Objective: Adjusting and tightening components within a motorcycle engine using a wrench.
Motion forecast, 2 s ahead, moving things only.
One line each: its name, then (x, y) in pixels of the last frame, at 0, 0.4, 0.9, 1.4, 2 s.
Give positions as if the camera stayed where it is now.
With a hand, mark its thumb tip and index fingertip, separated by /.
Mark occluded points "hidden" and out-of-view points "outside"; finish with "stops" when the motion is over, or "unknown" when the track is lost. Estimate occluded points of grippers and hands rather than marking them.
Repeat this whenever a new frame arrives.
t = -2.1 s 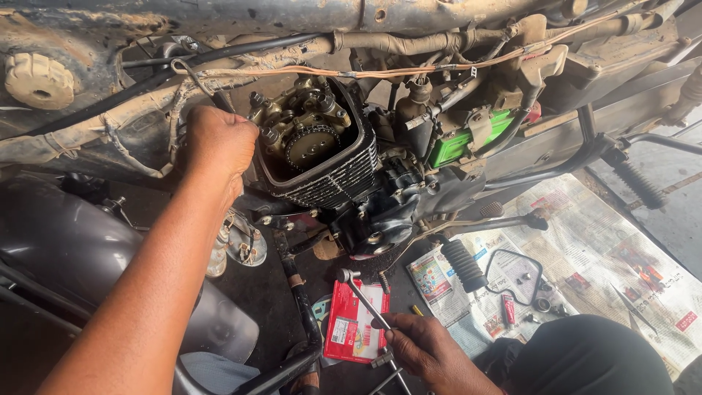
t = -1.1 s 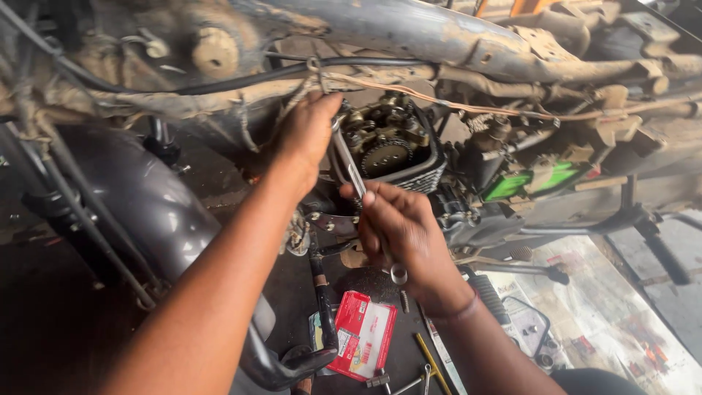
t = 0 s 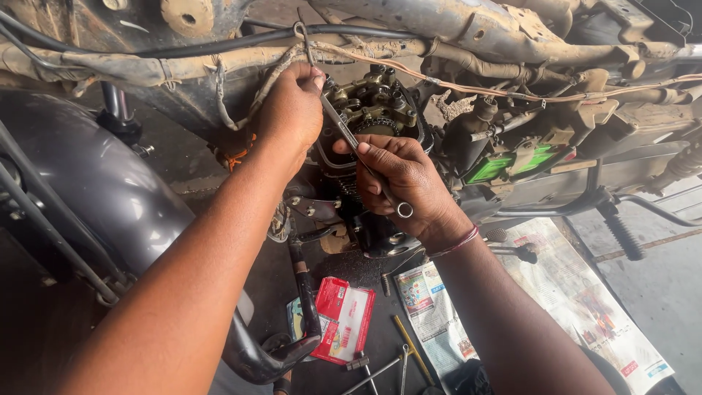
right hand: (364, 142)/(339, 149) (366, 144)/(341, 151) (366, 146)/(341, 152) (354, 141)/(344, 155) (341, 149)/(338, 167)

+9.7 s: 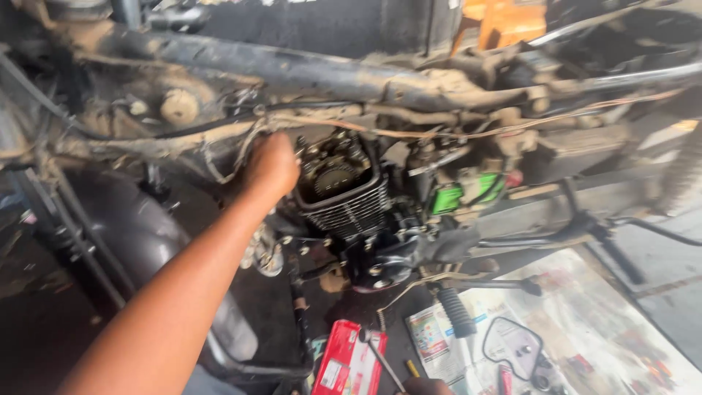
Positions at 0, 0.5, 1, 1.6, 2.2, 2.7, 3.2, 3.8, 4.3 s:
steel ring wrench: (393, 374) (391, 364) (389, 359) (391, 359) (385, 349) (390, 350) (391, 347) (385, 349) (387, 356)
right hand: outside (398, 374)/(406, 372) (393, 375)/(398, 388) (394, 369)/(398, 380) (389, 362)/(395, 379) (394, 365)/(402, 381) (394, 361)/(399, 375) (390, 364)/(394, 377) (396, 371)/(402, 369)

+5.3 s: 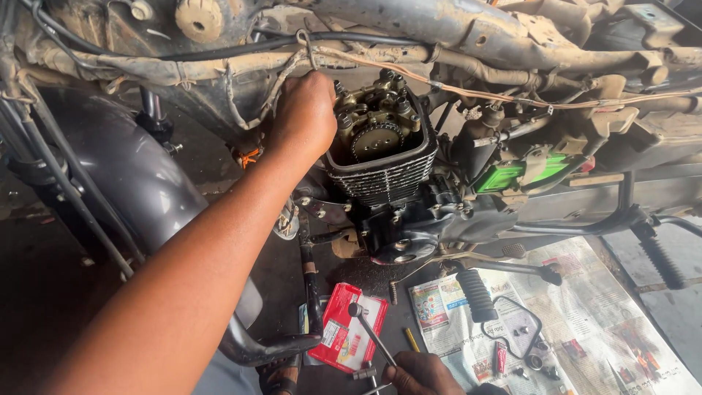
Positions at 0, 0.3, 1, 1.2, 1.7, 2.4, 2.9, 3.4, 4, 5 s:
steel ring wrench: (384, 350) (387, 348) (394, 355) (393, 356) (393, 347) (331, 155) (336, 150) (342, 147) (346, 148) (347, 143)
left hand: (321, 106)/(329, 102) (322, 111)/(332, 103) (319, 113)/(329, 117) (318, 111)/(329, 117) (321, 105)/(331, 102) (333, 71)/(333, 90) (330, 83)/(331, 85) (339, 84)/(336, 83) (342, 81)/(338, 77) (338, 83)/(334, 85)
right hand: (387, 365)/(391, 381) (395, 364)/(401, 364) (406, 377)/(406, 374) (404, 376)/(405, 372) (401, 377)/(404, 360) (329, 156)/(316, 174) (334, 147)/(320, 166) (343, 146)/(327, 165) (347, 145)/(331, 167) (341, 146)/(335, 161)

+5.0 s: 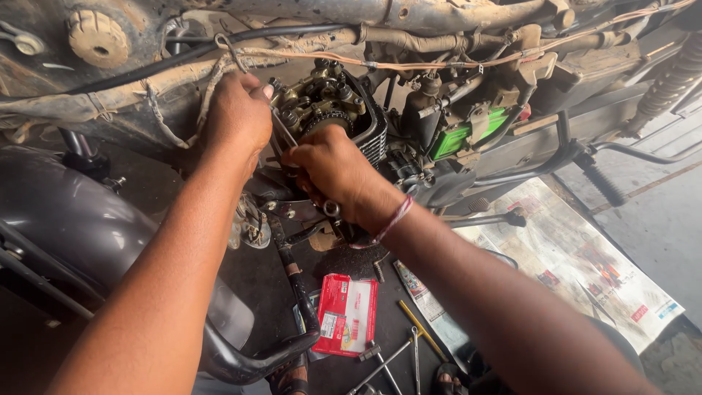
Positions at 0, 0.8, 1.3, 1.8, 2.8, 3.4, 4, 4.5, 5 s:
steel ring wrench: (295, 148) (293, 156) (290, 156) (295, 163) (461, 351) (419, 177) (381, 77) (370, 97) (369, 83)
left hand: (271, 87)/(269, 90) (275, 89)/(265, 88) (275, 91)/(267, 85) (278, 98)/(270, 87) (433, 329)/(444, 306) (290, 341)/(265, 312) (267, 317)/(258, 287) (247, 297)/(228, 273) (252, 281)/(236, 260)
right hand: (289, 152)/(288, 168) (277, 167)/(276, 180) (273, 171)/(281, 178) (279, 169)/(288, 185) (489, 389)/outside (465, 221)/(448, 172) (392, 124)/(354, 87) (390, 127)/(370, 96) (390, 123)/(372, 86)

